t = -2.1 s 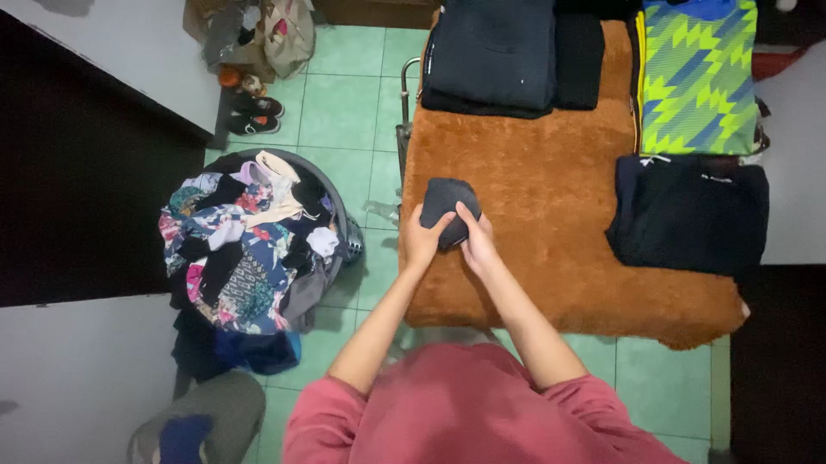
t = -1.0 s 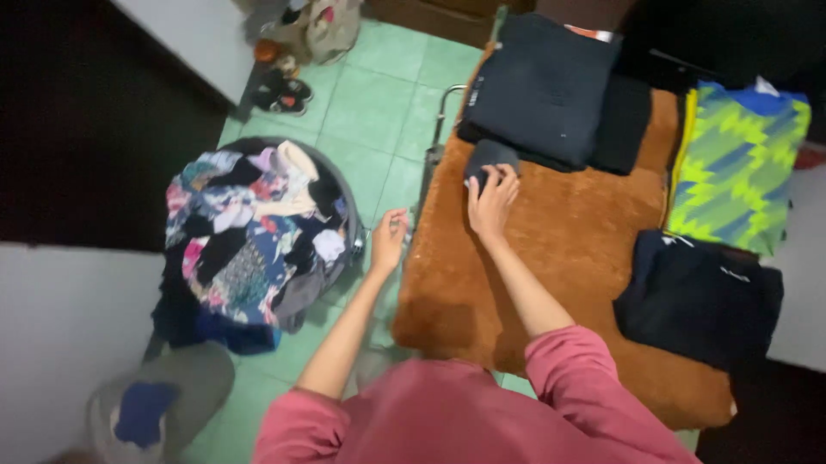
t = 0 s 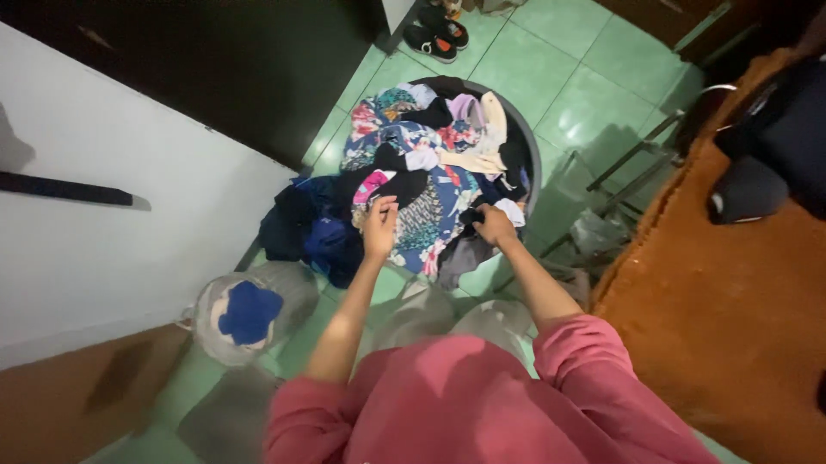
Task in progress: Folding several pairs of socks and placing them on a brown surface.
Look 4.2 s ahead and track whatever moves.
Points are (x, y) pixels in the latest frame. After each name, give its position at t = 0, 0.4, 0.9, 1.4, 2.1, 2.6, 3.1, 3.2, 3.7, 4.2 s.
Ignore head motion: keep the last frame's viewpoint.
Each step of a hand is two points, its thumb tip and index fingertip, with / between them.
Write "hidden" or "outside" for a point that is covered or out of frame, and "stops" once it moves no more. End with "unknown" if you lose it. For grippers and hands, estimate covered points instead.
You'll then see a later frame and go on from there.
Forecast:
black sock with white cuff: (401, 159) (401, 159) (422, 168) (508, 220) (525, 245) (603, 284) (665, 305) (693, 329) (603, 335) (489, 384)
black sock with white cuff: (503, 211) (503, 211) (503, 211) (513, 239) (504, 256) (570, 283) (582, 315) (574, 308) (555, 371) (463, 420)
left hand: (395, 206)/(394, 199) (381, 206)/(381, 198) (386, 213)/(386, 209) (434, 218)/(437, 212) (495, 228)/(514, 243) (610, 274)/(593, 237) (637, 331)/(610, 273) (621, 324)/(600, 278) (604, 383)/(592, 362) (499, 415)/(495, 408)
right hand: (473, 224)/(479, 211) (438, 199)/(445, 170) (436, 194)/(438, 182) (513, 244)/(515, 237) (521, 270)/(520, 265) (636, 319)/(631, 317) (733, 356)/(735, 335) (717, 362)/(736, 334) (642, 369)/(638, 346) (500, 444)/(506, 430)

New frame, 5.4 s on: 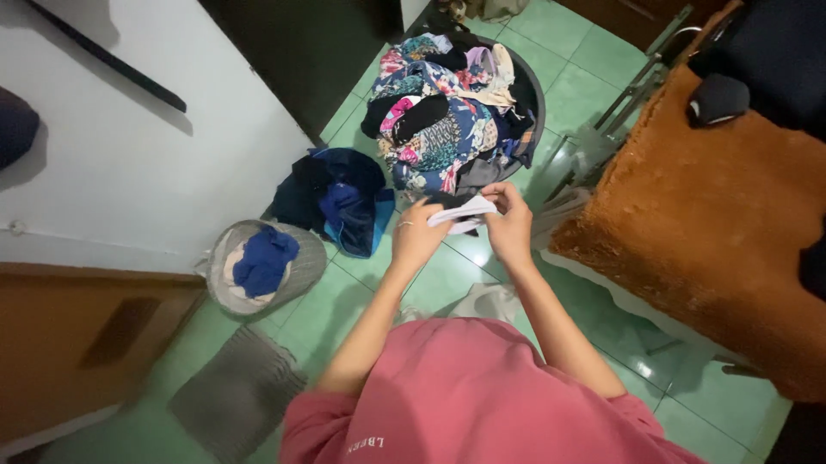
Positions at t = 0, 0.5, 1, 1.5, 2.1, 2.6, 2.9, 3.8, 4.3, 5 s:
black sock with white cuff: (461, 210) (490, 202) (452, 202) (444, 217) (442, 238) (457, 237) (463, 208) (501, 190) (473, 224) (473, 203)
black sock with white cuff: (432, 226) (458, 240) (405, 169) (409, 258) (413, 268) (419, 264) (392, 230) (398, 181) (440, 233) (421, 255)
left hand: (447, 222)/(441, 221) (475, 214)/(474, 205) (432, 192)/(422, 185) (436, 230)/(434, 218) (430, 238)/(428, 221) (443, 228)/(433, 236) (395, 192)/(397, 196) (436, 203)/(428, 190) (467, 247)/(459, 229) (444, 222)/(447, 208)
right hand: (483, 206)/(485, 192) (509, 203)/(511, 177) (464, 214)/(463, 190) (466, 218)/(467, 201) (443, 242)/(460, 184) (448, 245)/(469, 187) (523, 204)/(535, 178) (549, 190)/(576, 152) (494, 205)/(488, 174) (541, 180)/(557, 160)

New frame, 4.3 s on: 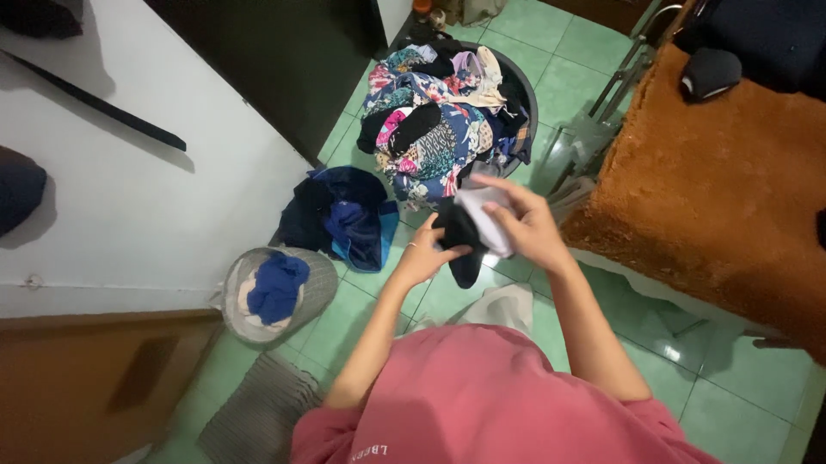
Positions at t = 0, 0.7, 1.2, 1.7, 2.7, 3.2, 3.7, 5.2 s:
black sock with white cuff: (470, 229) (467, 209) (441, 231) (443, 244) (418, 232) (433, 234) (447, 244) (662, 180)
black sock with white cuff: (439, 242) (421, 266) (432, 256) (437, 275) (408, 266) (421, 270) (422, 272) (554, 202)
left hand: (467, 253)/(457, 236) (440, 231)/(442, 216) (430, 214)/(441, 211) (421, 217)/(459, 244) (415, 225)/(425, 227) (426, 229)/(437, 228) (430, 223)/(439, 229) (566, 183)/(552, 163)
right hand: (487, 209)/(477, 179) (530, 179)/(544, 158) (448, 253)/(444, 228) (444, 238)/(441, 230) (456, 279)/(447, 270) (443, 266)/(442, 248) (455, 255)/(455, 239) (628, 217)/(635, 201)

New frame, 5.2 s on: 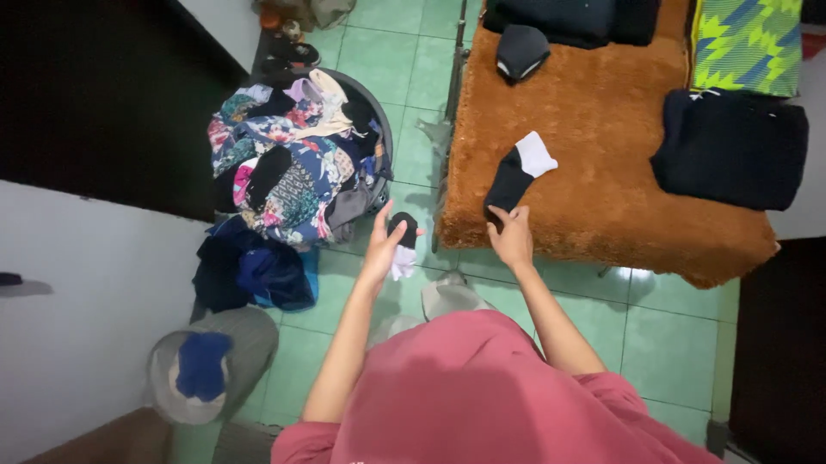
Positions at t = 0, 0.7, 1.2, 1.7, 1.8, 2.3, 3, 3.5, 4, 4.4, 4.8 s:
black sock with white cuff: (403, 241) (375, 253) (324, 283) (283, 320) (288, 321) (305, 306) (332, 280) (344, 247) (373, 234) stops
left hand: (404, 223)/(394, 201) (361, 284)/(357, 250) (265, 316)/(278, 291) (273, 318)/(278, 317) (284, 320)/(286, 321) (287, 312)/(285, 320) (316, 285)/(307, 270) (330, 261)/(316, 238) (359, 244)/(356, 218) (355, 229)/(346, 209) (361, 234)/(352, 205)
right hand: (489, 225)/(491, 208) (393, 221)/(395, 211) (358, 251)/(355, 250) (310, 307)/(321, 284) (288, 331)/(296, 314) (317, 310)/(316, 307) (347, 278)/(346, 272) (358, 247)/(355, 229) (384, 232)/(380, 212) (383, 228)/(380, 207) (378, 235)/(373, 215)

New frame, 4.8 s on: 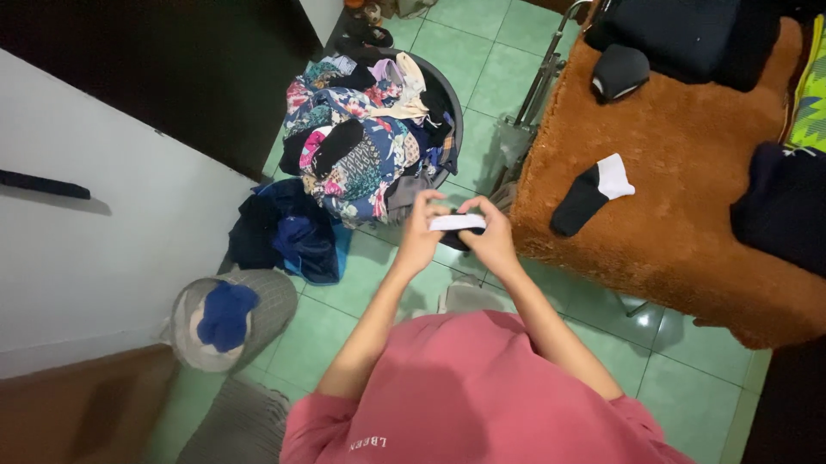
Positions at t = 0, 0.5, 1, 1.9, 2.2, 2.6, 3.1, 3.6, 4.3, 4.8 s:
black sock with white cuff: (457, 227) (450, 235) (452, 227) (449, 221) (454, 209) (447, 210) (398, 250) (383, 267) (319, 285) (335, 293)
left hand: (443, 229)/(441, 198) (451, 229)/(443, 218) (445, 213)/(435, 200) (442, 209)/(443, 203) (405, 194)/(409, 190) (374, 196)/(376, 200) (365, 225)/(371, 219) (333, 248)/(340, 243) (299, 261)/(318, 259) (287, 281)/(289, 272)
right hand: (463, 233)/(463, 212) (463, 231)/(462, 214) (449, 225)/(455, 205) (457, 239)/(462, 180) (483, 215)/(530, 153) (517, 195)/(555, 148) (440, 247)/(436, 232) (421, 259)/(408, 230) (385, 273)/(380, 262) (381, 271)/(380, 268)

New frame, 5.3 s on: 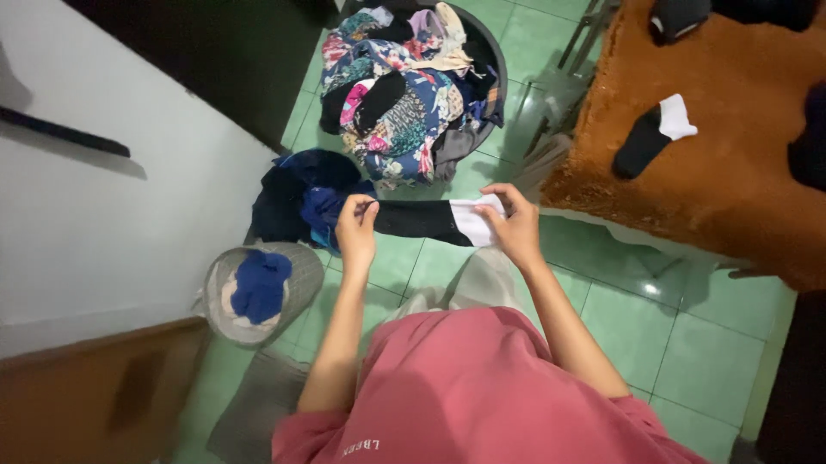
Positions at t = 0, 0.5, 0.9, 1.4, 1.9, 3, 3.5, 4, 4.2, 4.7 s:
black sock with white cuff: (434, 220) (493, 207) (582, 174) (687, 106) (654, 133) (657, 133) (650, 143) (643, 147) stops
left hand: (376, 204)/(372, 203) (430, 179)/(438, 177) (549, 174)/(542, 156) (653, 135)/(675, 121) (633, 171)/(642, 158) (633, 163)/(646, 129) (624, 177)/(630, 147) (623, 167)/(611, 146) (618, 168)/(608, 150) (610, 173)/(598, 164)
right hand: (478, 207)/(484, 194) (544, 196)/(551, 191) (631, 182)/(636, 175) (729, 100)/(724, 90) (671, 127)/(672, 122) (681, 108)/(684, 98) (680, 126)/(677, 117) (668, 128)/(670, 128) (687, 121)/(696, 110) (644, 191)/(651, 168)

